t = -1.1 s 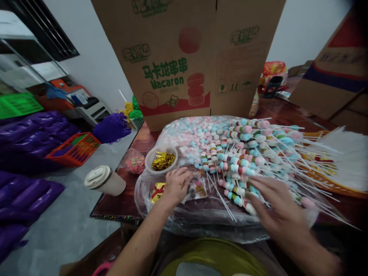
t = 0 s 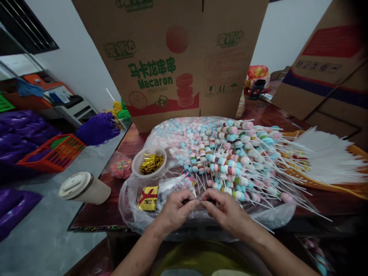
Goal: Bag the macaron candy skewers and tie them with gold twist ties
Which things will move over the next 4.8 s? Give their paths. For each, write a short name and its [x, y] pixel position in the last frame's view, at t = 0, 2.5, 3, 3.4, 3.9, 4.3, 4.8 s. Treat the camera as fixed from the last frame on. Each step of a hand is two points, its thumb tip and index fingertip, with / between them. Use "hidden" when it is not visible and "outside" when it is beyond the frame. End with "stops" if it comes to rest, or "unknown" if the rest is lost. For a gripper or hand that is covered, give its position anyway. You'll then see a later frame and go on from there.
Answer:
pastel macaron candy skewer: [226, 169] hidden hidden [214, 212] [205, 210] [200, 220] [192, 216]
clear printed candy bag: [187, 195] [185, 201] [192, 202] [198, 214] [191, 216] [190, 222] [188, 218]
left hand: [196, 200]/[193, 207] [179, 198]/[178, 202] [193, 211]/[192, 190] [216, 241]/[204, 223] [195, 248]/[187, 230] [196, 255]/[188, 237] [203, 252]/[201, 226]

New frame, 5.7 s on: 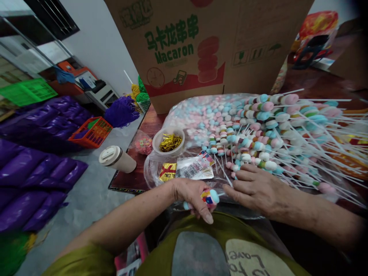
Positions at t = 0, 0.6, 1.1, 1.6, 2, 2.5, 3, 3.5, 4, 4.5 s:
pastel macaron candy skewer: [202, 200] [197, 201] [182, 200] [171, 203] [162, 194] [152, 185] [168, 175] [189, 188] [184, 202] [178, 167]
clear printed candy bag: [201, 200] [199, 200] [182, 199] [171, 203] [173, 189] [152, 185] [168, 175] [189, 188] [184, 202] [178, 167]
gold twist tie: hidden hidden hidden hidden hidden hidden [178, 162] [191, 165] [188, 185] [183, 182]
left hand: [214, 230]/[208, 211] [214, 196]/[208, 200] [195, 188]/[194, 193] [185, 185]/[182, 193] [169, 187]/[173, 187] [152, 168]/[159, 173] [167, 158]/[173, 158] [196, 169]/[195, 178] [186, 184]/[192, 182] [146, 161]/[178, 160]
right hand: [235, 192]/[224, 190] [220, 175]/[207, 160] [189, 183]/[197, 189] [185, 186]/[174, 184] [173, 184]/[177, 192] [161, 137]/[163, 134] [178, 163]/[184, 165] [195, 169]/[192, 148] [188, 187]/[192, 195] [191, 178]/[193, 182]

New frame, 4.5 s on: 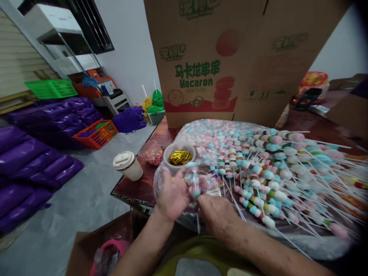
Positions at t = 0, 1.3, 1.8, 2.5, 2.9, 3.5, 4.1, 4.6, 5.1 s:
pastel macaron candy skewer: hidden [266, 168] [266, 168] [262, 168] [268, 165] [262, 194] [226, 220] [215, 221] [212, 208]
clear printed candy bag: hidden [210, 187] [217, 192] [220, 184] [218, 186] [230, 193] [216, 226] [210, 225] [210, 209]
left hand: [169, 171]/[195, 175] [210, 176]/[211, 177] [226, 205]/[219, 206] [219, 188]/[222, 190] [213, 188]/[219, 187] [222, 192]/[222, 196] [252, 226]/[247, 210] [242, 239]/[230, 230] [212, 231]/[209, 217]
right hand: [206, 195]/[207, 200] [281, 210]/[278, 197] [235, 199]/[240, 209] [290, 186]/[286, 190] [300, 188]/[287, 181] [310, 206]/[282, 196] [255, 211]/[246, 215] [239, 216]/[232, 217] [250, 200]/[250, 206]

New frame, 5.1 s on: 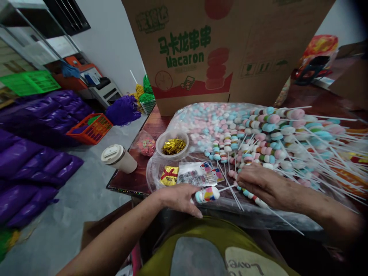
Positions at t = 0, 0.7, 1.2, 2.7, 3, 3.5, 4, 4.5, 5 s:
pastel macaron candy skewer: [201, 196] [188, 212] [189, 215] [148, 199] [151, 183] [172, 191] [184, 204] [183, 206] [181, 211]
clear printed candy bag: [201, 196] [188, 212] [192, 213] [157, 201] [157, 184] [176, 190] [186, 203] [186, 204] [186, 210]
gold twist tie: hidden hidden hidden hidden [162, 136] [198, 176] [192, 181] [190, 183] [191, 191]
left hand: [202, 218]/[201, 204] [216, 191]/[215, 188] [202, 193]/[203, 199] [158, 184]/[164, 194] [154, 166]/[163, 168] [181, 171]/[185, 172] [191, 180]/[193, 188] [190, 180]/[193, 189] [190, 192]/[195, 193]
right hand: [242, 185]/[241, 191] [215, 187]/[220, 195] [207, 174]/[207, 177] [161, 144]/[162, 140] [164, 135]/[166, 140] [195, 176]/[199, 180] [193, 181]/[191, 162] [193, 185]/[191, 188] [192, 196]/[190, 202]

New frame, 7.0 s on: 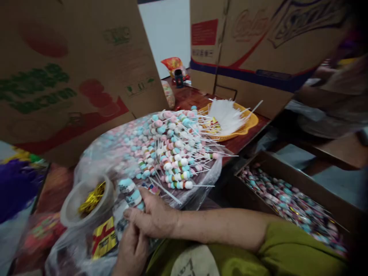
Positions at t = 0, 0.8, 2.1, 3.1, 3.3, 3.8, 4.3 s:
pastel macaron candy skewer: hidden [170, 168] [172, 165] [164, 189] [161, 194] [153, 220] [153, 222]
clear printed candy bag: hidden [139, 200] [115, 222] [138, 217] [143, 216] [140, 243] [139, 249]
left hand: [146, 220]/[145, 215] [148, 200]/[148, 202] [112, 230]/[121, 232] [143, 230]/[139, 207] [146, 228]/[144, 219] [146, 256]/[140, 246] [162, 247]/[163, 219]
right hand: [123, 217]/[129, 204] [177, 193]/[169, 189] [168, 173]/[177, 173] [179, 176]/[175, 186] [175, 179]/[176, 187] [173, 185]/[161, 195] [169, 194]/[163, 200]

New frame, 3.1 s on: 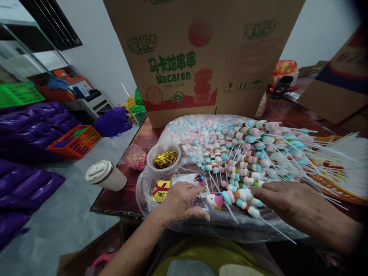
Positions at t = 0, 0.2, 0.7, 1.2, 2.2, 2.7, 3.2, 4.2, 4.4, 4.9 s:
pastel macaron candy skewer: [237, 195] [233, 197] [228, 217] [220, 216] [220, 221] [221, 219] [219, 210] [214, 215] [215, 215] [211, 222]
clear printed candy bag: [206, 201] [206, 202] [207, 224] [200, 226] [203, 234] [209, 221] [208, 212] [205, 220] [205, 217] [197, 228]
left hand: [210, 215]/[206, 193] [207, 214]/[205, 205] [215, 241]/[205, 226] [229, 248]/[226, 221] [226, 263]/[222, 242] [220, 250]/[212, 230] [224, 241]/[219, 207] [231, 250]/[221, 222] [215, 239]/[210, 212] [232, 253]/[217, 235]
right hand: [270, 198]/[256, 202] [265, 198]/[259, 205] [265, 203]/[244, 202] [247, 206]/[237, 205] [244, 209]/[236, 208] [255, 217]/[258, 230] [248, 208]/[245, 216] [239, 206]/[234, 210] [245, 206]/[242, 214] [235, 219]/[229, 219]

